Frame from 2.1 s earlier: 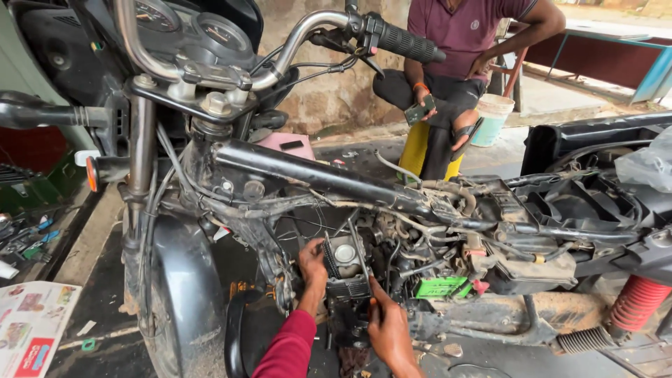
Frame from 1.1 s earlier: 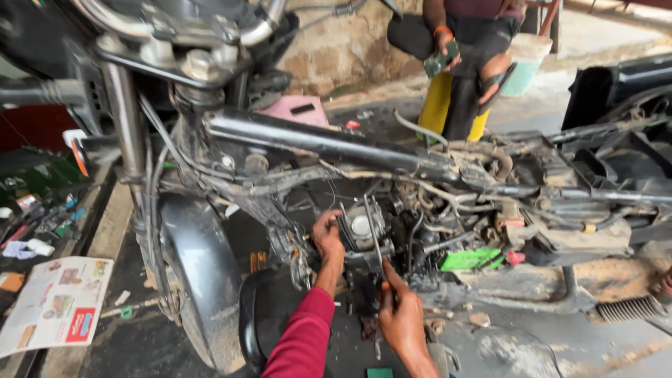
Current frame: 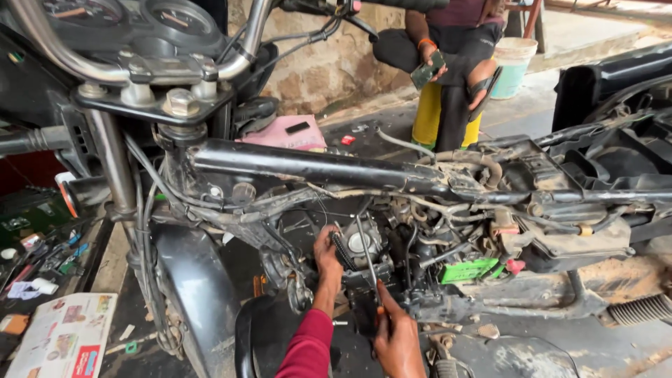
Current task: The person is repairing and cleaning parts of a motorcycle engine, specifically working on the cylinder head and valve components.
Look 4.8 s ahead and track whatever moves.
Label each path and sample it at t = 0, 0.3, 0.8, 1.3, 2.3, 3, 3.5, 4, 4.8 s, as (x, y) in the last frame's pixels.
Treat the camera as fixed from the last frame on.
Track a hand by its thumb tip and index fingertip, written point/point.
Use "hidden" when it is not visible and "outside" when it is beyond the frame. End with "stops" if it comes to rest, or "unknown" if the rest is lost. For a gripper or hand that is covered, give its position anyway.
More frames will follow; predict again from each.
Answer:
long screwdriver with orange handle: (372, 269) (372, 260) (368, 263) (358, 236) (346, 238) (375, 244) (376, 248) (376, 259) (371, 247)
right hand: (387, 316)/(385, 281) (393, 302)/(386, 267) (394, 313)/(384, 277) (394, 262)/(374, 241) (377, 258)/(353, 235) (394, 270)/(384, 251) (392, 273)/(382, 255) (392, 283)/(383, 263) (402, 280)/(384, 252)

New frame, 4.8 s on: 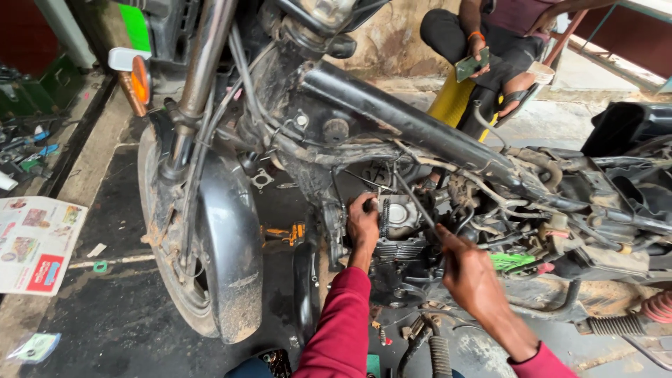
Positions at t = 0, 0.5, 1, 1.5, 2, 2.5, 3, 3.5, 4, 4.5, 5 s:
long screwdriver with orange handle: (427, 217) (412, 241) (415, 258) (413, 260) (411, 258) (414, 260) (424, 290) (423, 243) (424, 220) (426, 217) (431, 222)
dark-shafted screwdriver: (378, 195) (373, 200) (365, 191) (364, 190) (370, 190) (367, 192) (366, 187) (366, 194) (361, 201) stops
left hand: (375, 200)/(373, 196) (374, 204)/(375, 202) (370, 208)/(371, 205) (371, 207)/(374, 207) (375, 209)/(381, 208) (368, 212)/(371, 204) (367, 202)/(370, 198) (364, 209)/(363, 202) (360, 213)/(359, 205) stops
right hand: (451, 257)/(439, 226) (416, 272)/(418, 243) (418, 300)/(425, 274) (415, 302)/(420, 276) (419, 304)/(424, 274) (420, 304)/(423, 276) (434, 339)/(438, 314) (431, 292)/(435, 254) (449, 254)/(433, 222) (455, 262)/(435, 219) (459, 260)/(440, 222)

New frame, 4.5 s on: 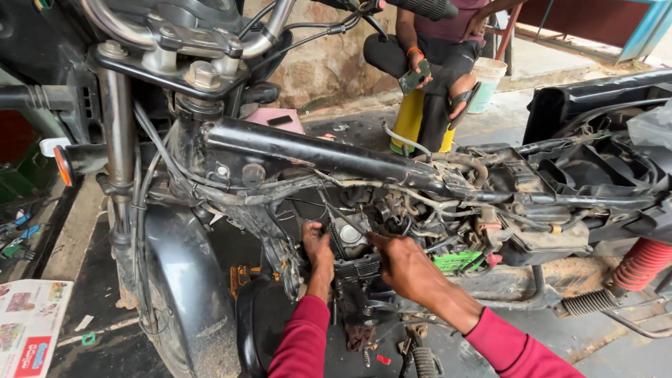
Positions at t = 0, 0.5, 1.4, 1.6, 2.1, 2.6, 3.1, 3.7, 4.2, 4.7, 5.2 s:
long screwdriver with orange handle: (359, 229) (365, 233) (373, 235) (375, 232) (372, 233) (368, 234) (369, 235) (366, 234) (364, 234) (364, 234) (372, 233)
dark-shafted screwdriver: (324, 217) (326, 220) (321, 222) (319, 222) (316, 223) (309, 227) (307, 225) (309, 219) (304, 218) (303, 222) (305, 216)
right hand: (393, 266)/(368, 229) (397, 264)/(373, 231) (408, 268)/(384, 236) (410, 269)/(387, 229) (407, 271)/(382, 233) (404, 272)/(379, 233) (405, 271)/(378, 234) (399, 274)/(374, 231) (403, 276)/(378, 238) (401, 276)/(378, 237) (403, 268)/(380, 229)

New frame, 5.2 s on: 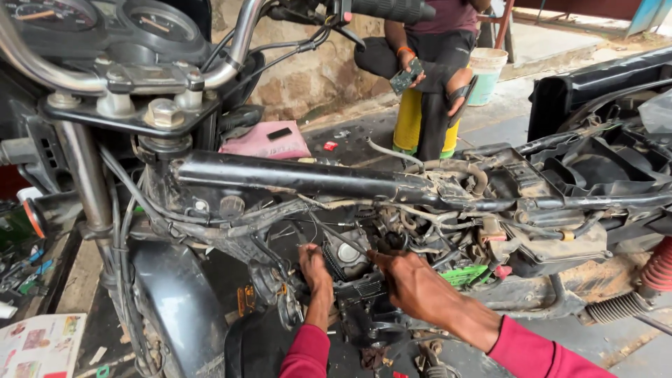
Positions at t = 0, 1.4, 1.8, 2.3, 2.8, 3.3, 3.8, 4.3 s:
long screwdriver with orange handle: (361, 250) (364, 249) (360, 257) (364, 254) (364, 257) (364, 251) (377, 257) (377, 283)
dark-shafted screwdriver: (301, 237) (307, 239) (304, 246) (308, 251) (309, 252) (307, 246) (305, 250) outside
left hand: (318, 253)/(316, 249) (322, 250)/(321, 249) (318, 254)/(321, 254) (321, 259)/(324, 259) (320, 258)/(323, 260) (321, 254)/(323, 255) (326, 259)/(314, 255) (367, 373)/(365, 362)
right hand: (396, 283)/(369, 246) (398, 286)/(369, 251) (397, 283)/(372, 254) (399, 282)/(372, 251) (401, 281)/(373, 256) (376, 269)/(368, 251) (396, 277)/(387, 258) (396, 307)/(388, 284)

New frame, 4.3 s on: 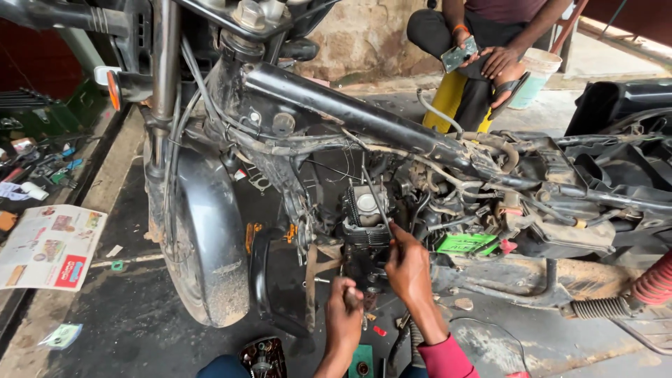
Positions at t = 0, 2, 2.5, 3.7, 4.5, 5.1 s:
long screwdriver with orange handle: (384, 217) (464, 343) (432, 276) (413, 245) (422, 246) (408, 253)
dark-shafted screwdriver: (352, 298) (386, 192) (379, 189) (380, 196) stops
left hand: (354, 293)/(355, 284) (385, 207)/(390, 197) (379, 204)/(379, 181) (371, 207)/(368, 194) (373, 208)/(374, 190) (372, 208)/(375, 186)
right hand: (397, 242)/(394, 221) outside/(473, 358) (442, 316)/(446, 290) (423, 278)/(423, 249) (427, 281)/(427, 254) (412, 287)/(417, 264)

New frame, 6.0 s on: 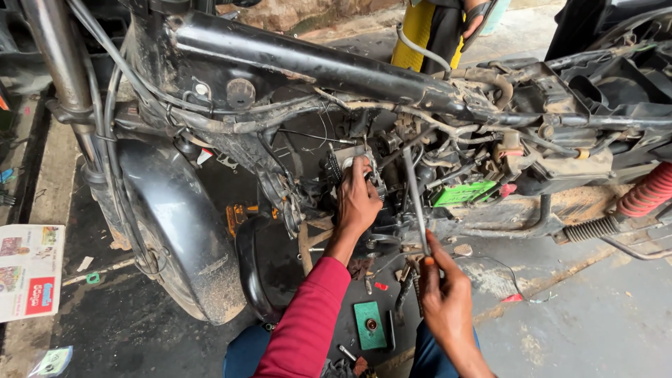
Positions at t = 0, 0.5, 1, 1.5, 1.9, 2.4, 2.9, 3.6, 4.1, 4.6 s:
right hand: (426, 259)/(427, 232) (427, 260)/(426, 233) (424, 261)/(422, 232) (431, 277)/(417, 263) (442, 243)/(440, 222) (435, 259)/(437, 231) (431, 264)/(434, 236) (432, 264)/(433, 236) (427, 267)/(427, 240) (425, 270)/(425, 243)

